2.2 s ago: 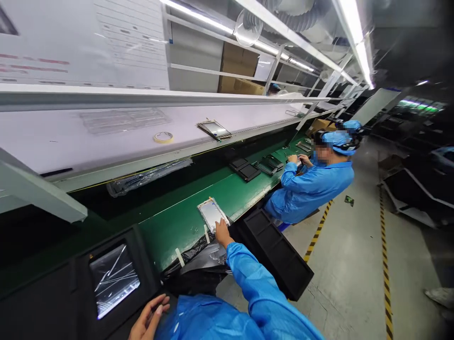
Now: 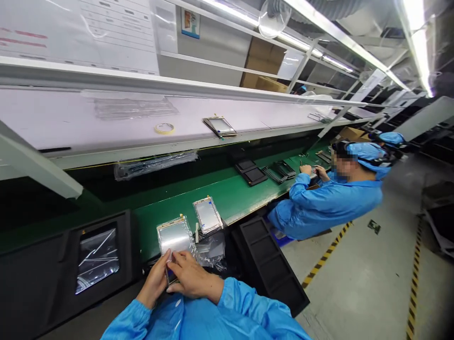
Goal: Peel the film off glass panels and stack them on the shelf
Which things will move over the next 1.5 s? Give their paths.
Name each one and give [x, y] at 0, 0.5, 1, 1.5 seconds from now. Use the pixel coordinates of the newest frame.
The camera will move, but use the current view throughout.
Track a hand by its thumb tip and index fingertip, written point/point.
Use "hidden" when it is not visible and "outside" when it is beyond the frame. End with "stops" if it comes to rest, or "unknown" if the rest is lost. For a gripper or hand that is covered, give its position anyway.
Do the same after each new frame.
gold-edged glass panel: [176, 246] [172, 252] [167, 263] [172, 267]
left hand: [175, 250]/[178, 242] [167, 254]/[178, 249] [163, 262]/[171, 262] unknown
right hand: [167, 285]/[167, 262] [175, 298]/[167, 272] [171, 296]/[167, 283] [171, 308]/[172, 295]

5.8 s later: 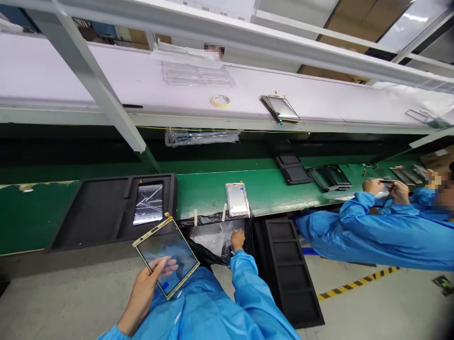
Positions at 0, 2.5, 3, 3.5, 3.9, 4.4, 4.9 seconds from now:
gold-edged glass panel: [166, 257] hidden [275, 99] hidden hidden hidden hidden
stack of glass panels: [279, 109] [279, 109] [277, 102] [273, 110] [268, 118] [265, 177] [243, 229]

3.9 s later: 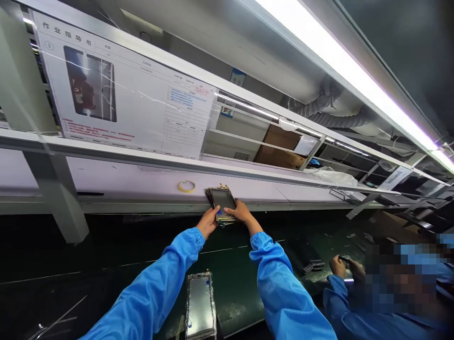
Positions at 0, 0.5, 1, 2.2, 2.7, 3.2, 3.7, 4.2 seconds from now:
stack of glass panels: [222, 203] [218, 273] outside [206, 308] [241, 194] [237, 191] stops
left hand: [222, 207]/[222, 207] [212, 255]/[218, 255] [176, 335]/outside [199, 289]/[205, 284] outside/[164, 339] outside outside outside
right hand: [224, 208]/[234, 200] [214, 271]/[220, 243] [184, 315]/[187, 302] [220, 301]/[227, 276] [245, 192]/[246, 192] [242, 186]/[243, 188] [202, 317]/[192, 303] [200, 330]/[189, 316]

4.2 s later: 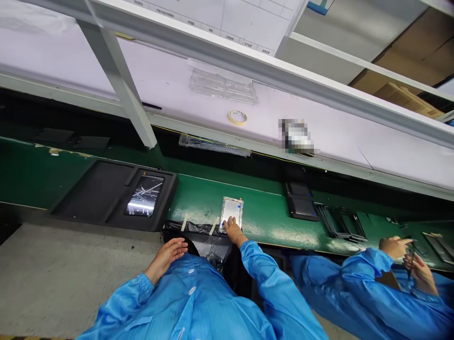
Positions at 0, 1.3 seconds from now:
gold-edged glass panel: [231, 213] [217, 226]
left hand: [183, 242]/[184, 240] [212, 223]/[216, 227]
right hand: [231, 231]/[224, 221] [205, 247]/[209, 235]

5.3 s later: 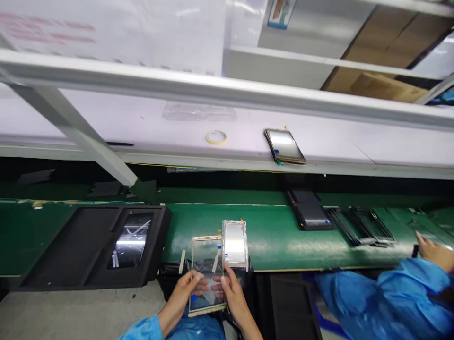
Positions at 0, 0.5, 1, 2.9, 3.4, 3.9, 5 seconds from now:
gold-edged glass panel: [207, 274] [306, 159] [288, 143] [293, 138] stops
black-framed display screen: [105, 189] hidden hidden hidden outside outside outside
black-framed display screen: [144, 187] hidden hidden [169, 179] [132, 224] [104, 240] hidden
left hand: [202, 273]/[203, 280] [209, 275]/[215, 273] [193, 279]/[201, 276] unknown
right hand: [222, 274]/[221, 267] [322, 166]/[326, 156] [305, 141]/[307, 139] [193, 187]/[191, 186] [181, 224]/[171, 219] [136, 245]/[130, 230] [76, 192]/[77, 184]

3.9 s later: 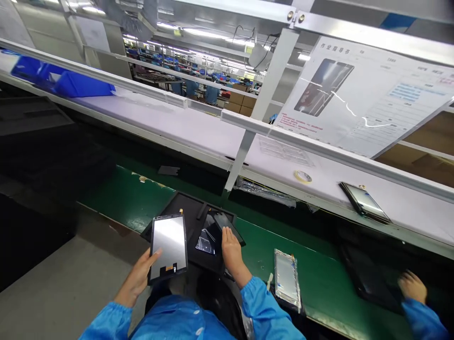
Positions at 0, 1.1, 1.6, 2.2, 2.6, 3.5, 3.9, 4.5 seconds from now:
black-framed display screen: [169, 246] [121, 194] [122, 194] [102, 181] [60, 182] [69, 198] [120, 216] [174, 213]
black-framed display screen: [227, 230] hidden hidden hidden hidden [209, 227] stops
black-framed display screen: [169, 171] [169, 171] [179, 170] [162, 167] [138, 187] [111, 213] hidden hidden
left hand: [165, 249]/[165, 245] [119, 204]/[129, 208] [113, 206]/[119, 216] [97, 192]/[110, 196] [67, 193]/[86, 193] [78, 204]/[99, 205] [121, 214]/[136, 213] [180, 214]/[178, 212]
right hand: [229, 243]/[223, 229] [180, 184]/[179, 179] [182, 175]/[181, 172] [172, 165]/[168, 167] [148, 189]/[149, 188] [142, 189]/[136, 193] [149, 213]/[160, 207] unknown

